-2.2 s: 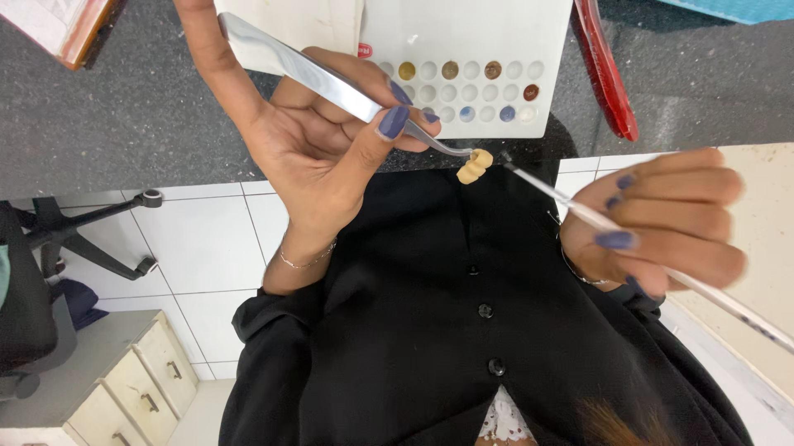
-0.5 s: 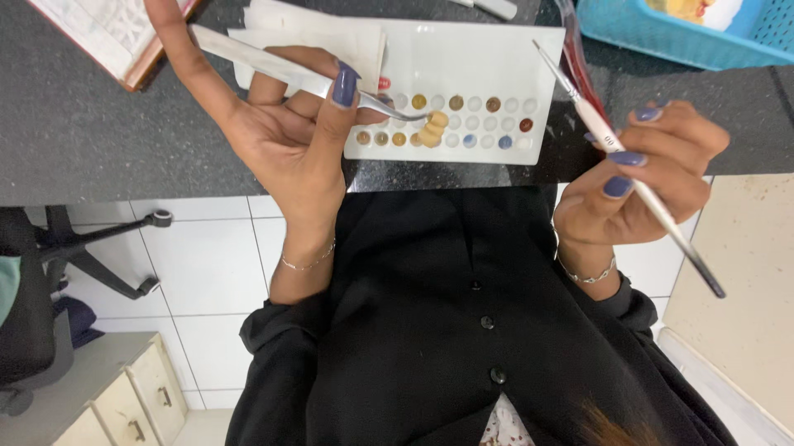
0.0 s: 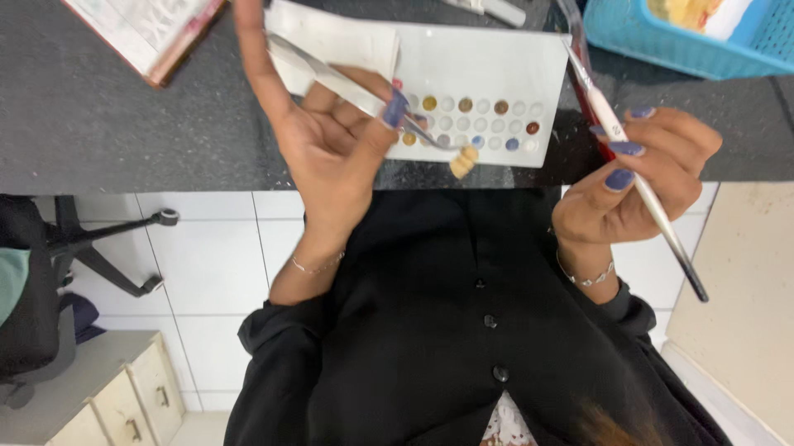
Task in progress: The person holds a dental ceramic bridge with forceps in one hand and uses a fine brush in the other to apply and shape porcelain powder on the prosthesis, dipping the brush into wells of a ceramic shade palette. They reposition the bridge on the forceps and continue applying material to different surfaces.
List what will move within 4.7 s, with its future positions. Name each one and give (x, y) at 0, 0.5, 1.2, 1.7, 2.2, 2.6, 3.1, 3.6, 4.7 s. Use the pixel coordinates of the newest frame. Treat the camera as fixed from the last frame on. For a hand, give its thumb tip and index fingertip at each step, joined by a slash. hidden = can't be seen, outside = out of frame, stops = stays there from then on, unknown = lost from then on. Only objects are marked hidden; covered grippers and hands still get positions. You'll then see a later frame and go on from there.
curved metal tweezers: (360, 98) (352, 78) (342, 94) (342, 90) (348, 94) (349, 91) (350, 90) (351, 89) (359, 81)
fine white-handled brush: (633, 167) (609, 153) (662, 213) (656, 211) (649, 243) (608, 251) (645, 247) (635, 253) (591, 243)
left hand: (384, 107)/(240, 22) (381, 90)/(235, 14) (378, 96)/(219, 23) (377, 94)/(216, 11) (377, 95)/(221, 12) (381, 95)/(228, 19) (381, 95)/(233, 22) (381, 95)/(232, 16) (392, 92)/(252, 14)
right hand: (615, 174)/(620, 157) (581, 162)/(599, 153) (626, 216)/(626, 182) (594, 200)/(582, 177) (584, 212)/(579, 189) (551, 215)/(558, 194) (576, 213)/(576, 193) (558, 209)/(563, 194) (562, 246)/(551, 209)

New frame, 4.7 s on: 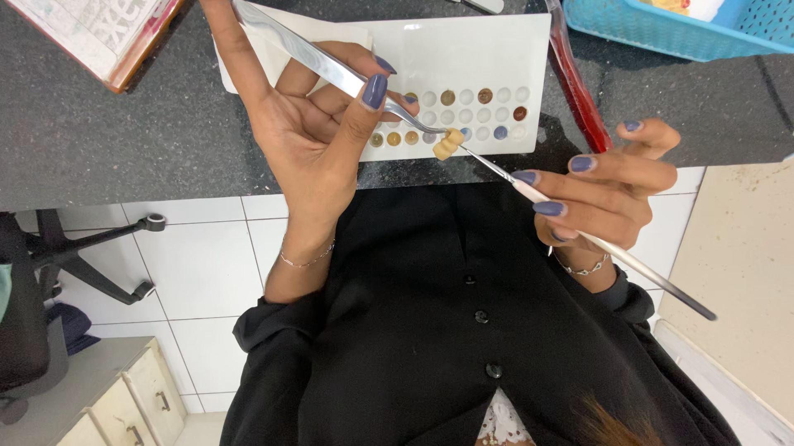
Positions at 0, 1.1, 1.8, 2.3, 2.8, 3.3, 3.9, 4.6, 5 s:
right hand: (552, 235)/(540, 198) (557, 229)/(547, 198) (553, 230)/(539, 195) (552, 233)/(545, 199) (552, 224)/(540, 195) (556, 230)/(546, 199) (550, 226)/(539, 196) (543, 228)/(532, 198) (537, 230)/(531, 202)

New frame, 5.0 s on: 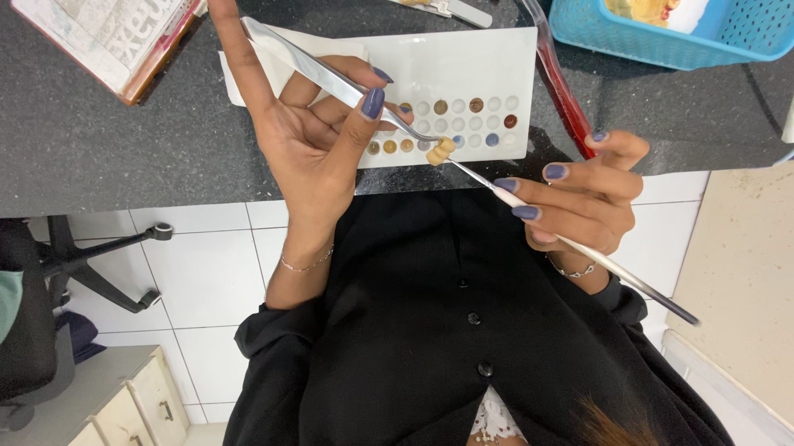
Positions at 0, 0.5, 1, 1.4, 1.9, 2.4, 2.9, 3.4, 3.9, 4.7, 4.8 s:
fine white-handled brush: (567, 239) (567, 237) (565, 242) (565, 246) (563, 247) (559, 247) (558, 246) (563, 244) (578, 246) (645, 231) (644, 232)
right hand: (533, 236)/(528, 208) (534, 232)/(526, 204) (536, 241)/(533, 214) (540, 250)/(532, 220) (524, 253)/(514, 214) (522, 245)/(515, 213) (523, 247)/(519, 216) (536, 246)/(532, 215) (545, 244)/(537, 213) (574, 218)/(574, 182) (572, 209)/(572, 176)

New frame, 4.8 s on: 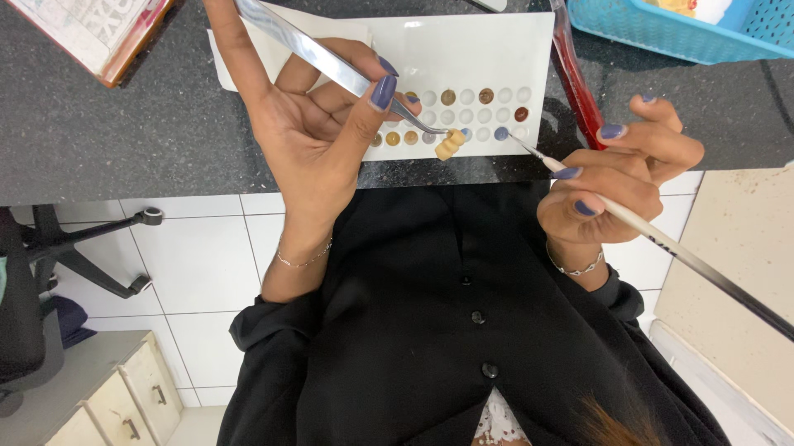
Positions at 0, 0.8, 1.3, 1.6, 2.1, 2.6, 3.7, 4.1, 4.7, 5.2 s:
fine white-handled brush: (650, 232) (575, 247) (564, 245) (561, 243) (560, 246) (559, 246) (647, 250) (648, 235) (652, 227) (565, 239)
right hand: (577, 206)/(577, 172) (545, 252)/(544, 224) (531, 255)/(530, 221) (533, 256)/(533, 222) (527, 256)/(525, 223) (524, 250)/(523, 220) (601, 242)/(584, 203) (592, 222)/(574, 180) (599, 219)/(582, 180) (542, 246)/(537, 220)

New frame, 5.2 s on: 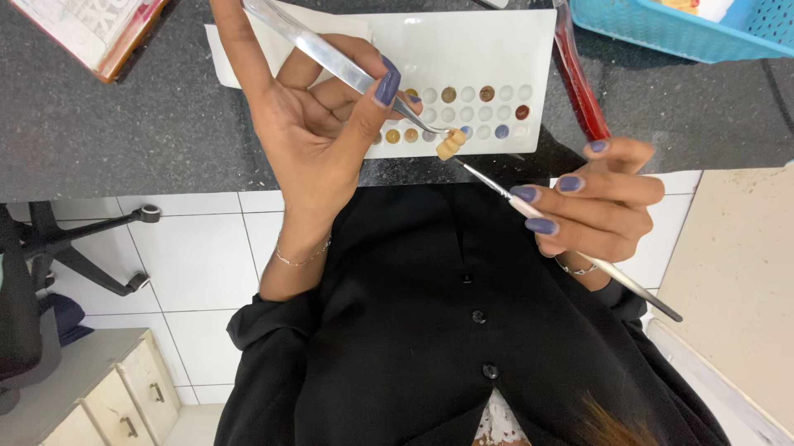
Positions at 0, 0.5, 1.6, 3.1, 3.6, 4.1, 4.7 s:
fine white-handled brush: (564, 238) (574, 242) (573, 245) (585, 243) (576, 237) (585, 236) (595, 238)
right hand: (541, 245)/(537, 219) (540, 247)/(537, 218) (531, 243)/(530, 214) (551, 248)/(540, 211) (549, 250)/(538, 209) (559, 249)/(548, 210) (568, 250)/(567, 219)

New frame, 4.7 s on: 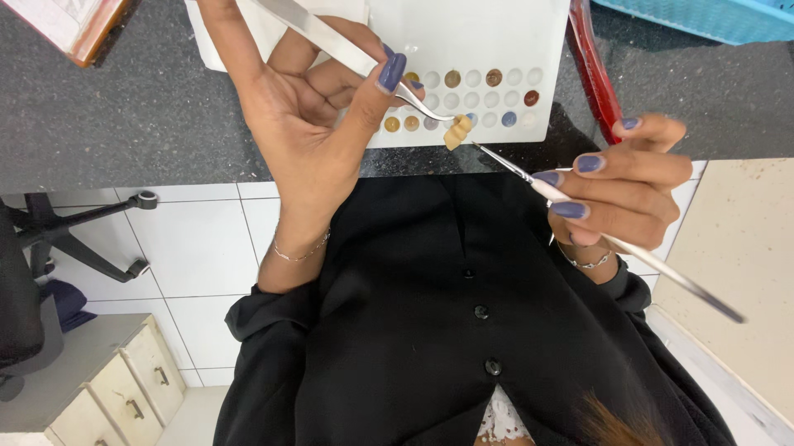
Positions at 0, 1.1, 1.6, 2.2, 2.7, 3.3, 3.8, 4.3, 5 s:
fine white-handled brush: (602, 229) (610, 233) (623, 240) (660, 189) (663, 187) (666, 195) (663, 192) (622, 214) (613, 219)
right hand: (574, 241)/(573, 209) (566, 237)/(559, 202) (577, 235)/(569, 197) (610, 199)/(614, 160) (596, 188)/(608, 151) (644, 222)/(645, 171) (645, 214)/(616, 162) (594, 226)/(590, 199) (570, 233)/(564, 202)

